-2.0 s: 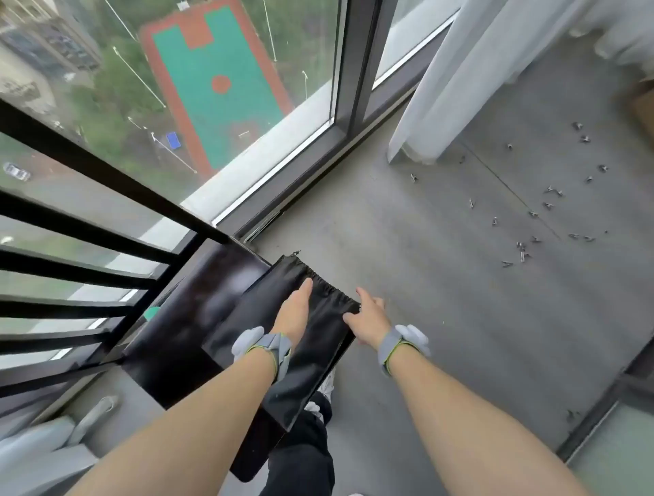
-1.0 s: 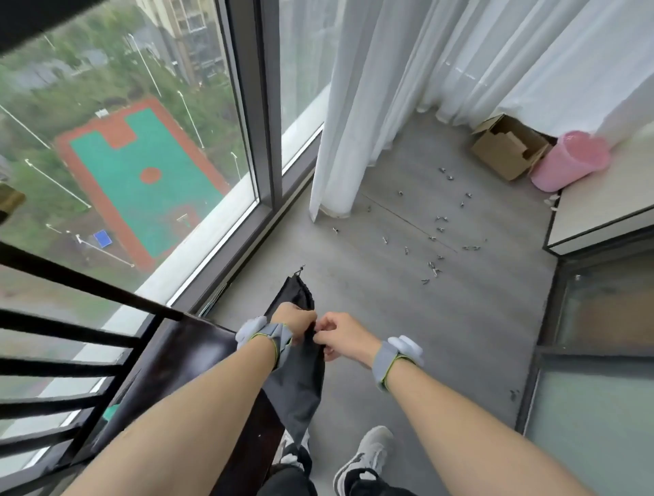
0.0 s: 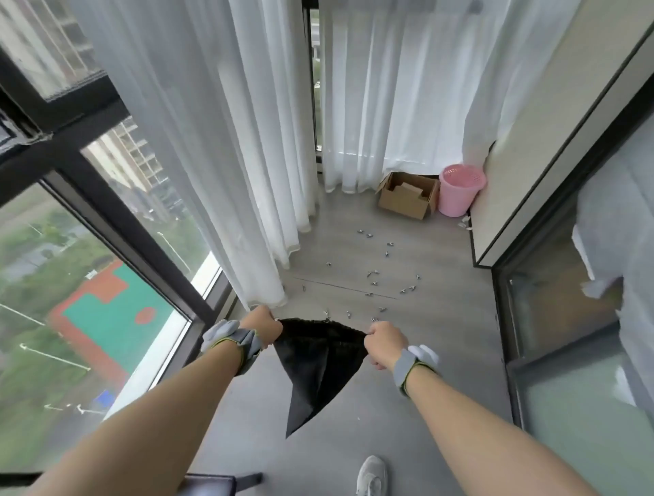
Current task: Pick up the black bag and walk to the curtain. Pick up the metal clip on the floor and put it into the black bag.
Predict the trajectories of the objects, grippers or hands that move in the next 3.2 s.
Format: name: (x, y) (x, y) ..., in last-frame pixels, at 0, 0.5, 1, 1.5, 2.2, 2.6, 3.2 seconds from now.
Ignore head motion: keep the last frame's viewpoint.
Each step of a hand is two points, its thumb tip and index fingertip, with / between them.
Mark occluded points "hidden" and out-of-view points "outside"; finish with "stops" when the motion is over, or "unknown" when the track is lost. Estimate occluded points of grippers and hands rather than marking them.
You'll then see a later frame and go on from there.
black drawstring bag: (317, 366) (340, 342) (325, 316) (279, 294) (262, 324) (268, 332) (268, 337)
left hand: (270, 328)/(272, 332) (315, 311)/(315, 306) (281, 294)/(283, 294) (254, 283)/(253, 285) (250, 327)/(248, 330) (259, 330)/(261, 333) (265, 321)/(263, 329)
right hand: (375, 343)/(364, 344) (374, 332)/(380, 338) (371, 300)/(378, 304) (305, 276)/(312, 275) (290, 300)/(294, 300) (286, 309)/(287, 309) (281, 320)/(277, 318)

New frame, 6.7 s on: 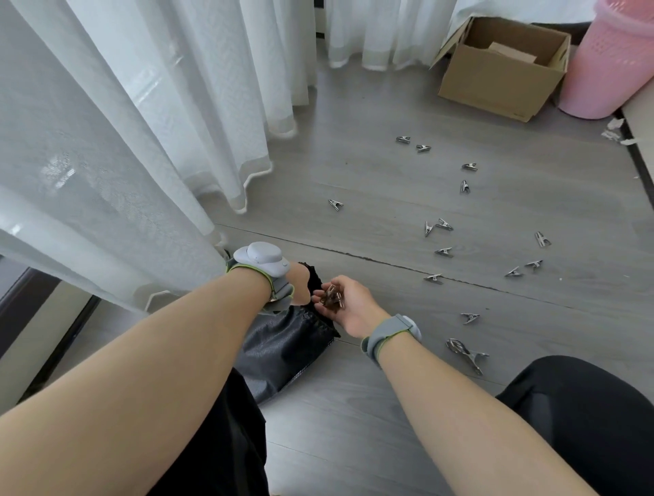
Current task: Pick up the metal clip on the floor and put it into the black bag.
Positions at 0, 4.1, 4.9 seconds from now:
black drawstring bag: (286, 343) (390, 356) (389, 351)
small cluster of metal clips: (467, 355) (471, 321) (489, 359)
left hand: (302, 291)/(295, 291) (405, 317)/(406, 309) unknown
right hand: (329, 283)/(322, 289) (458, 324)/(465, 337) (473, 340)/(474, 345)

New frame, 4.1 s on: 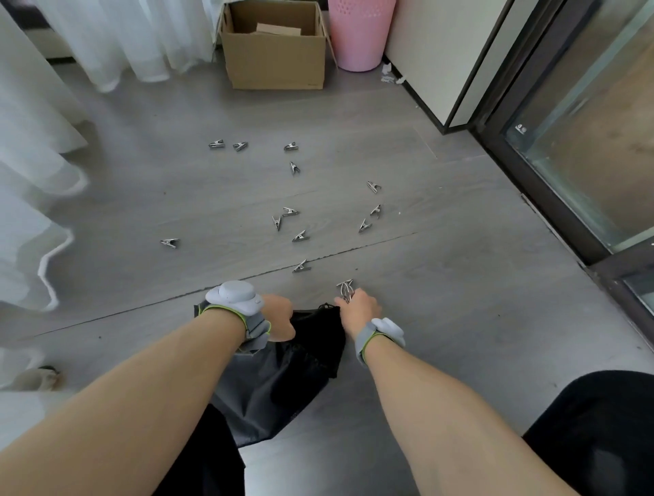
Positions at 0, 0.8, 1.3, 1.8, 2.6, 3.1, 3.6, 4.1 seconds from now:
black drawstring bag: (281, 373) (275, 370) (272, 368) (261, 362) (247, 337) (226, 323) (239, 297) (245, 305)
small cluster of metal clips: (346, 289) (364, 321) hidden hidden hidden hidden hidden hidden
metal clip: hidden (345, 286) (345, 286) (357, 270) hidden hidden hidden hidden
right hand: (339, 298)/(351, 305) (348, 311)/(350, 315) (293, 318)/(290, 318) (343, 286)/(353, 280) (332, 242)/(327, 252) (301, 263)/(306, 265) (284, 185)/(292, 193) (287, 236)/(292, 232)

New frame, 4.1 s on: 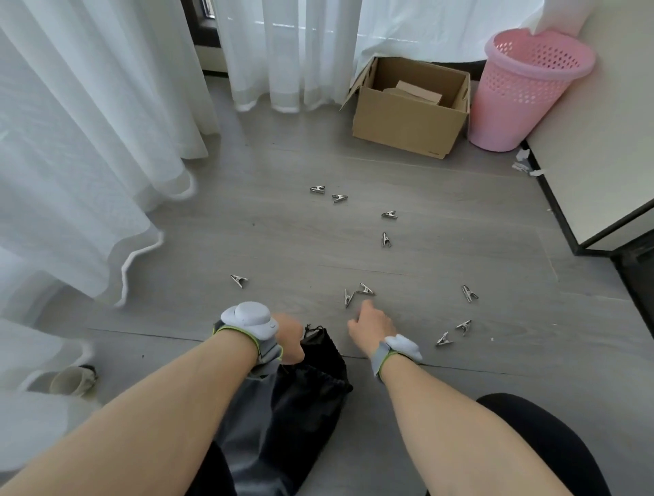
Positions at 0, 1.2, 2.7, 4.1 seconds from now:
black drawstring bag: (286, 409) (211, 415) (263, 384) (310, 370)
metal clip: (239, 280) (266, 281) hidden hidden
left hand: (293, 344)/(285, 344) (208, 338)/(191, 346) (292, 324)/(279, 321) (340, 315)/(335, 314)
right hand: (355, 321)/(361, 315) (248, 270)/(254, 275) (346, 308)/(349, 306) (447, 341)/(446, 353)

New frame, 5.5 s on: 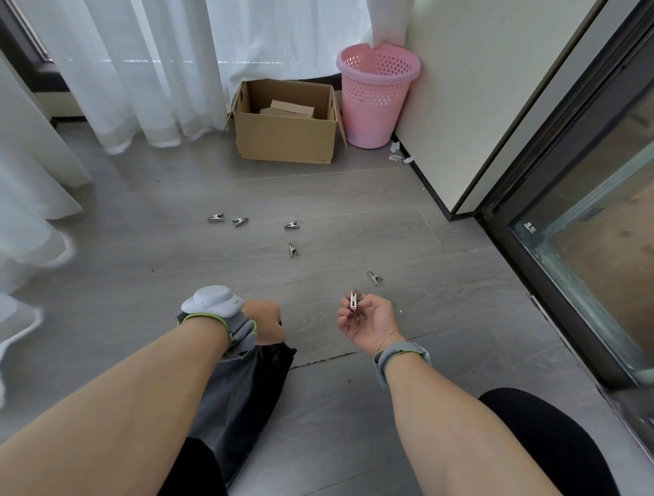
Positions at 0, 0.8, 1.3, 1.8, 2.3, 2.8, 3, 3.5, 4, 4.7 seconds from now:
black drawstring bag: (245, 394) (225, 390) (215, 375) (216, 383) (250, 367) (284, 352) (276, 338) (266, 319) (238, 293) (243, 294)
metal clip: (354, 302) (289, 317) (269, 361) (275, 328) hidden hidden hidden hidden hidden hidden
metal clip: (292, 250) (292, 250) (292, 250) (292, 250) (292, 250) (292, 250) (292, 250) (292, 250) (292, 250) (282, 230)
left hand: (276, 330)/(265, 332) (262, 319)/(248, 324) (254, 296)/(240, 305) (250, 314)/(238, 317) (284, 310)/(271, 312) (312, 287)/(303, 290) (300, 267)/(289, 272) (287, 259)/(275, 262) (233, 234)/(220, 233) (231, 241)/(219, 245)
right hand: (355, 308)/(352, 298) (280, 306)/(274, 312) (250, 343)/(256, 347) (273, 320)/(262, 314) (360, 313)/(361, 309) (353, 322)/(358, 324) (361, 290)/(359, 286) (367, 277)/(372, 282) (313, 230)/(308, 229) (278, 228)/(278, 231)

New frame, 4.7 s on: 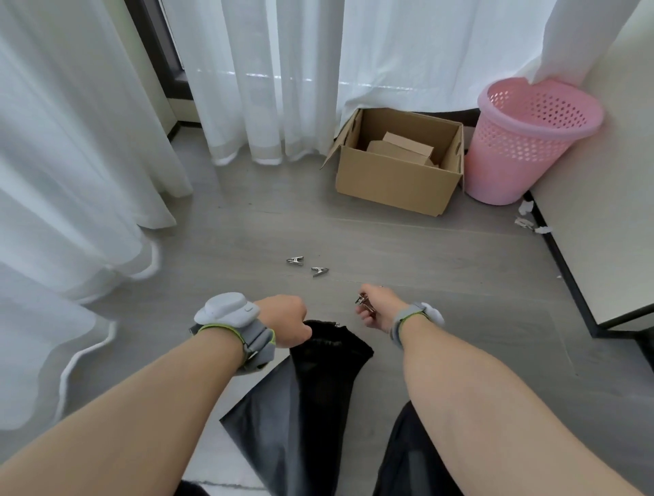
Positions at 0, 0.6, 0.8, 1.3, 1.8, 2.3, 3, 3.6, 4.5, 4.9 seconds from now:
black drawstring bag: (301, 404) (286, 404) (286, 404) (279, 351) (265, 331) (274, 341) (280, 333) (280, 347) (276, 343) (278, 342)
left hand: (302, 324)/(288, 327) (296, 306)/(282, 312) (296, 299)/(279, 305) (299, 258)/(293, 263) (258, 241)/(257, 242) (283, 284)/(274, 268) (262, 285)/(260, 284) (264, 317)/(290, 302) (253, 315)/(276, 300) (258, 313)/(280, 300)
right hand: (360, 296)/(359, 304) (306, 312)/(309, 315) (313, 322)/(318, 322) (313, 299)/(310, 306) (294, 313)/(298, 325) (300, 302)/(300, 315) (342, 271)/(333, 275) (369, 296)/(367, 287) (316, 284)/(327, 275) (312, 287)/(318, 279)

